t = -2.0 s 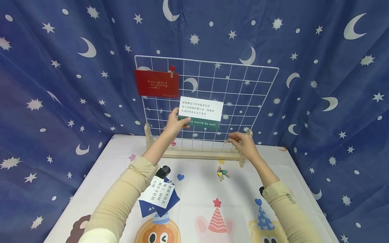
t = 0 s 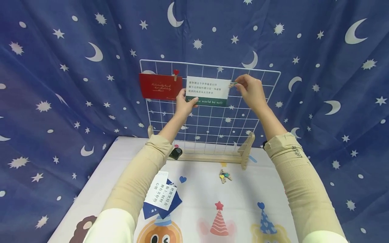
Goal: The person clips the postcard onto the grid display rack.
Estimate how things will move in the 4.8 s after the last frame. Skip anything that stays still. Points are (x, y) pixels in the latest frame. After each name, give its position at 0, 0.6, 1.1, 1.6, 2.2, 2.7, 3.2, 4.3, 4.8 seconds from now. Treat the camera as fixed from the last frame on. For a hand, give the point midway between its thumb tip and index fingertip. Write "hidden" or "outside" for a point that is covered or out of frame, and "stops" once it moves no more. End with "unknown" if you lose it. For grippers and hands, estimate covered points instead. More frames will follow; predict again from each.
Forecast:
wooden clip with teal heart: (233, 84) (231, 76) (229, 77) stops
right hand: (236, 82) (233, 73) (232, 74) (230, 76) (226, 75) (227, 75) (227, 76) (228, 76) (231, 77)

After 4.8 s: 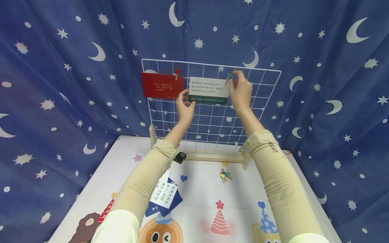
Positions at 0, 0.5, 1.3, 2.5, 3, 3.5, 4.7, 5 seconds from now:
left hand: (191, 96) (189, 93) (190, 93) (187, 107) (181, 123) (173, 138) (160, 171) (159, 177)
right hand: (232, 76) (235, 77) (238, 82) (242, 98) (244, 109) (243, 121) (236, 149) (237, 156)

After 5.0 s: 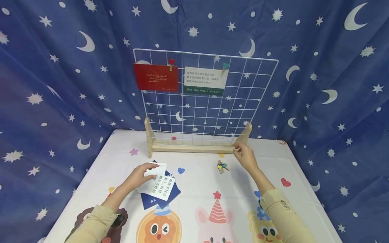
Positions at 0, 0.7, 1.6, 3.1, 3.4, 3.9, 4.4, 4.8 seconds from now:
white postcard with large Chinese text: (156, 186) (156, 186) (156, 186) (155, 184) (154, 184) (152, 183) (152, 187) (153, 194)
left hand: (156, 171) (156, 178) (154, 184) (151, 184) (150, 184) (148, 182) (147, 182) (148, 188)
right hand: (233, 148) (235, 157) (234, 163) (229, 167) stops

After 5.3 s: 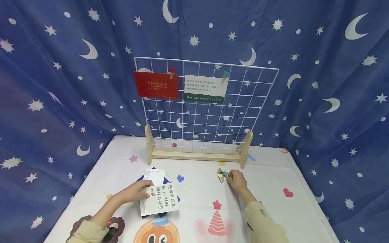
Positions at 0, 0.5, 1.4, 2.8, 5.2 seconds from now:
white postcard with large Chinese text: (159, 199) (163, 194) (168, 191) (171, 191) (192, 157)
wooden clip with teal heart: (226, 175) (226, 175) (229, 171) (231, 166) (228, 159)
left hand: (152, 194) (157, 190) (161, 188) (164, 190) (182, 161)
right hand: (227, 178) (229, 178) (231, 173) (230, 167) (225, 159)

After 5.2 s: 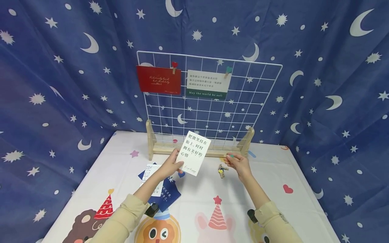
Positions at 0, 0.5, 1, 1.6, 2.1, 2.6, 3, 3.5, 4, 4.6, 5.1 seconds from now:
white postcard with large Chinese text: (193, 153) (203, 144) (211, 142) (219, 136) (224, 128) (230, 117) (235, 113) (240, 92) (247, 83) stops
wooden clip with teal heart: (229, 156) (230, 155) (229, 153) (235, 148) (237, 143) (243, 136) (247, 128) (254, 109) (268, 82) (272, 71) (272, 71)
left hand: (183, 157) (193, 150) (199, 147) (207, 142) (212, 136) (218, 126) (221, 118) (227, 99) (234, 94) (236, 95) (235, 97)
right hand: (227, 155) (230, 155) (230, 153) (235, 147) (239, 144) (242, 135) (247, 126) (256, 107) (271, 83) (276, 68) (276, 69)

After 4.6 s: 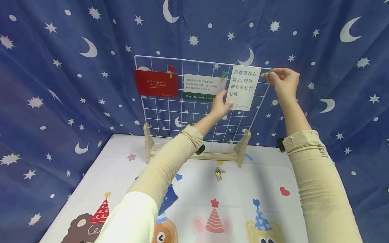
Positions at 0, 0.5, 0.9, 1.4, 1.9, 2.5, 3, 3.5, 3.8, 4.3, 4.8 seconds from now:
left hand: (232, 98) (231, 100) (231, 100) (231, 100) (230, 100) (228, 104) (225, 108) (222, 111) (222, 112) (221, 117) (217, 119)
right hand: (269, 72) (270, 73) (267, 76) (263, 76) (262, 77) (263, 77) (266, 76) (272, 76) (270, 80) (268, 83) (263, 88)

